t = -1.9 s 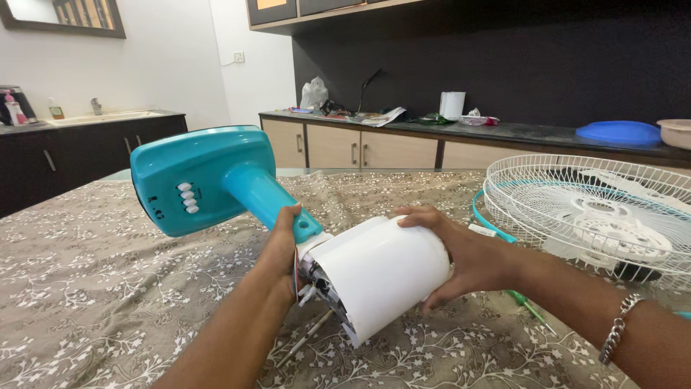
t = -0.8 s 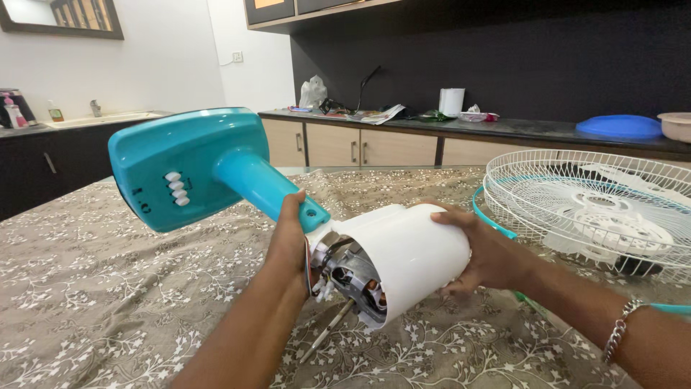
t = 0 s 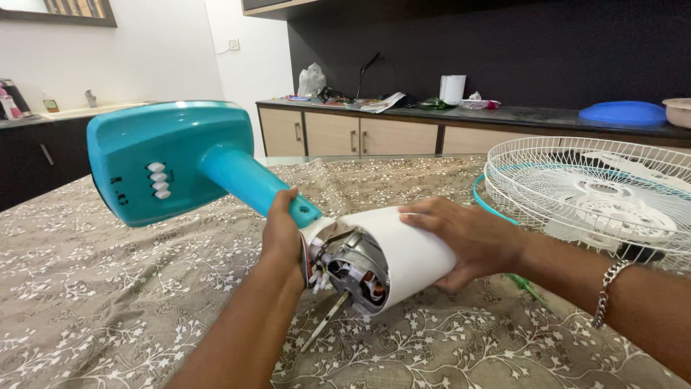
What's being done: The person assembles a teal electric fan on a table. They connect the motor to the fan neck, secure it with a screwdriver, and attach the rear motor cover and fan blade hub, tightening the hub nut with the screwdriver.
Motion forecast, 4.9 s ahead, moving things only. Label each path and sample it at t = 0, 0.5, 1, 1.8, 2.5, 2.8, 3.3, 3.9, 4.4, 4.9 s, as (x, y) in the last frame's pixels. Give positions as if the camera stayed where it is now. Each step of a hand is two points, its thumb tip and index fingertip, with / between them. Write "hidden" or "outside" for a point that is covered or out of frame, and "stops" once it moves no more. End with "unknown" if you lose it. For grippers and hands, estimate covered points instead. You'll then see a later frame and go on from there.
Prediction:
teal fan body with motor: (230, 173) (201, 187) (218, 228) (222, 227) (217, 229) (220, 229) (217, 230) (217, 234) (223, 226) (225, 220)
white cup-shaped motor cover: (402, 255) (536, 123) outside outside stops
round white perforated plate: (624, 217) (624, 217) (624, 217) (631, 210) (574, 120) (463, 209) (393, 249) (405, 236) (360, 227) (332, 294)
left hand: (293, 187)/(307, 204) (275, 187)/(292, 207) (299, 213)/(306, 243) (322, 228)/(322, 245) (355, 283)/(354, 265) (318, 263)/(320, 245) (325, 255)/(326, 223) (319, 239)/(317, 229) (341, 236)/(342, 222) (318, 264)/(331, 274)
right hand: (434, 287)/(401, 213) (537, 180)/(564, 96) (650, 155)/outside (610, 220)/(636, 190) (579, 115)/(556, 125) (473, 185)/(462, 190) (435, 245)/(401, 229) (442, 229)/(453, 260) (417, 297)/(399, 262) (403, 266)/(395, 255)

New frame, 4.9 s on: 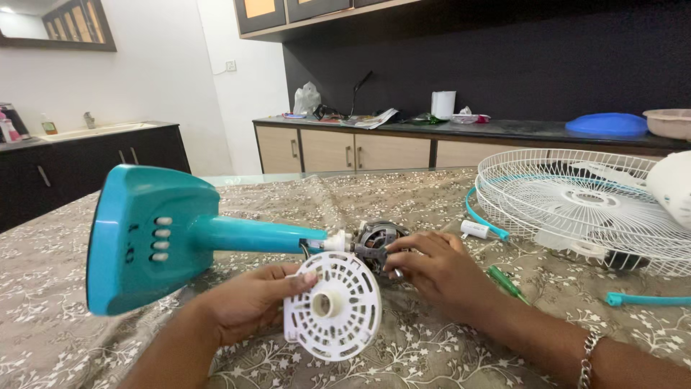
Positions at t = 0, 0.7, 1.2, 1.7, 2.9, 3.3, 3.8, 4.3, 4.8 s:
teal fan body with motor: (225, 233) (223, 230) (214, 254) (214, 253) (215, 257) (204, 261) stops
round white perforated plate: (330, 306) (242, 210) (250, 272) (410, 198) (406, 259) stops
left hand: (315, 276)/(329, 286) (223, 219)/(249, 214) (217, 261)/(244, 272) (378, 176)/(378, 177) (387, 261)/(386, 212) (405, 267)/(398, 214) (412, 280)/(398, 200) (395, 268)/(400, 193) (404, 269)/(397, 240)
right hand: (399, 277)/(391, 267) (381, 201)/(372, 206) (405, 209)/(387, 214) (413, 230)/(404, 221) (405, 285)/(410, 241) (406, 281)/(401, 248) (402, 288)/(400, 242) (403, 296)/(412, 228) (402, 296)/(418, 222)

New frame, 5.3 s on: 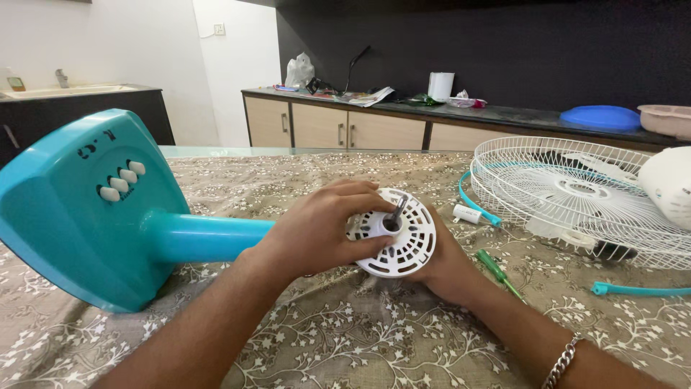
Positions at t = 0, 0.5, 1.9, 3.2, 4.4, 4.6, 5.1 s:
small metal screw: hidden hidden hidden hidden hidden (479, 214) (401, 202)
left hand: (389, 246)/(389, 214) (396, 240)/(397, 211) (403, 232)/(392, 218) (392, 227)/(385, 216) (397, 231)/(388, 221) stops
right hand: (393, 272)/(408, 201) (398, 273)/(409, 201) (393, 274)/(407, 203) (490, 250)/(496, 251) (498, 236)/(504, 242) (483, 219)/(484, 220) (409, 210)/(408, 198)

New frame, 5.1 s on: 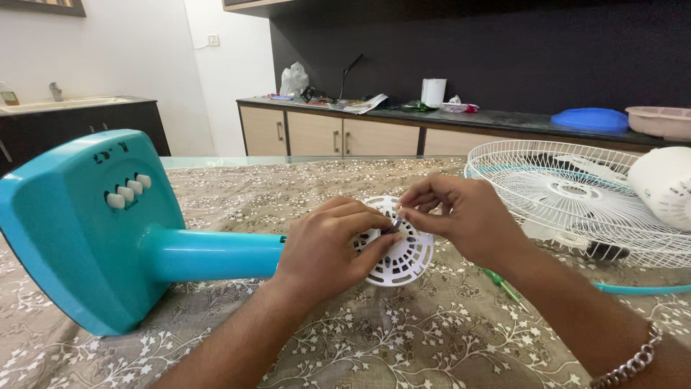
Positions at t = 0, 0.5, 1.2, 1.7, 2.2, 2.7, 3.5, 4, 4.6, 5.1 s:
green screwdriver: (500, 282) (500, 282) (500, 282) (500, 282) (500, 282) (500, 282) (500, 282) (499, 280) (476, 150) (428, 187)
right hand: (406, 217)/(405, 204) (400, 219)/(396, 209) (400, 229)/(394, 216) (400, 232)/(394, 220) (400, 229)/(389, 214) (399, 225)/(390, 214) (409, 204)/(418, 199) (488, 269)/(507, 266) (470, 155)/(462, 158) (419, 191)/(421, 182)

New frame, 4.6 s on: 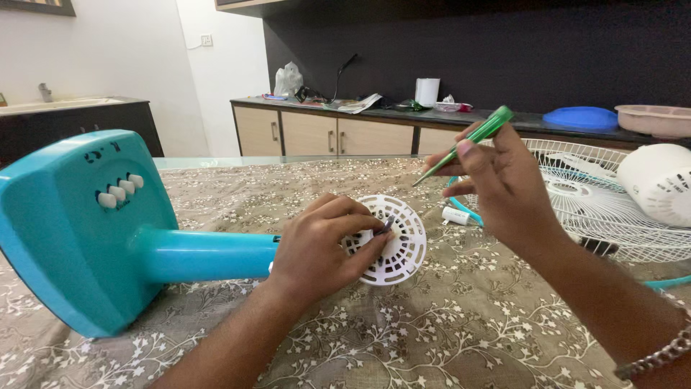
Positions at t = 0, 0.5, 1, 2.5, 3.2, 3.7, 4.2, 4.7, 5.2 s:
green screwdriver: (466, 144) (420, 181) (427, 187) (421, 186) (396, 184) (401, 181) (405, 177) (405, 179) (394, 183)
right hand: (462, 150)/(455, 153) (412, 186)/(415, 178) (428, 197)/(419, 187) (418, 202)/(411, 188) (393, 199)/(391, 137) (405, 187)/(401, 139) (409, 185)/(412, 133) (408, 188)/(412, 142) (394, 198)/(391, 150)

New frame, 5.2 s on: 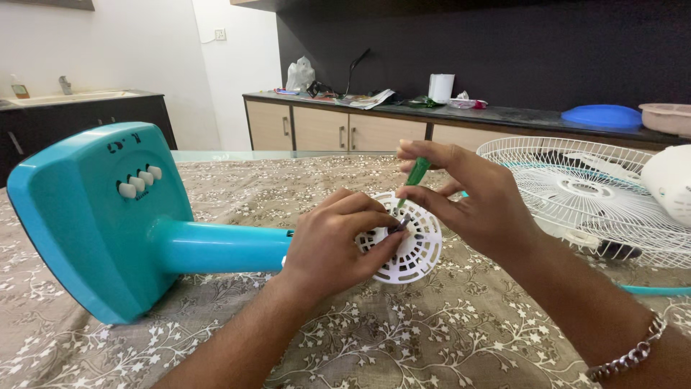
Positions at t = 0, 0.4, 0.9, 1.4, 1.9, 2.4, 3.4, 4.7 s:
green screwdriver: (412, 180) (412, 186) (412, 184) (410, 188) (408, 191) (406, 194) (406, 190) (408, 180)
right hand: (410, 196)/(408, 147) (415, 192)/(403, 160) (418, 181)/(405, 155) (414, 178)/(404, 151) (408, 191)/(399, 162) (410, 194)/(400, 170) (403, 191)/(396, 165) (401, 182)/(407, 154)

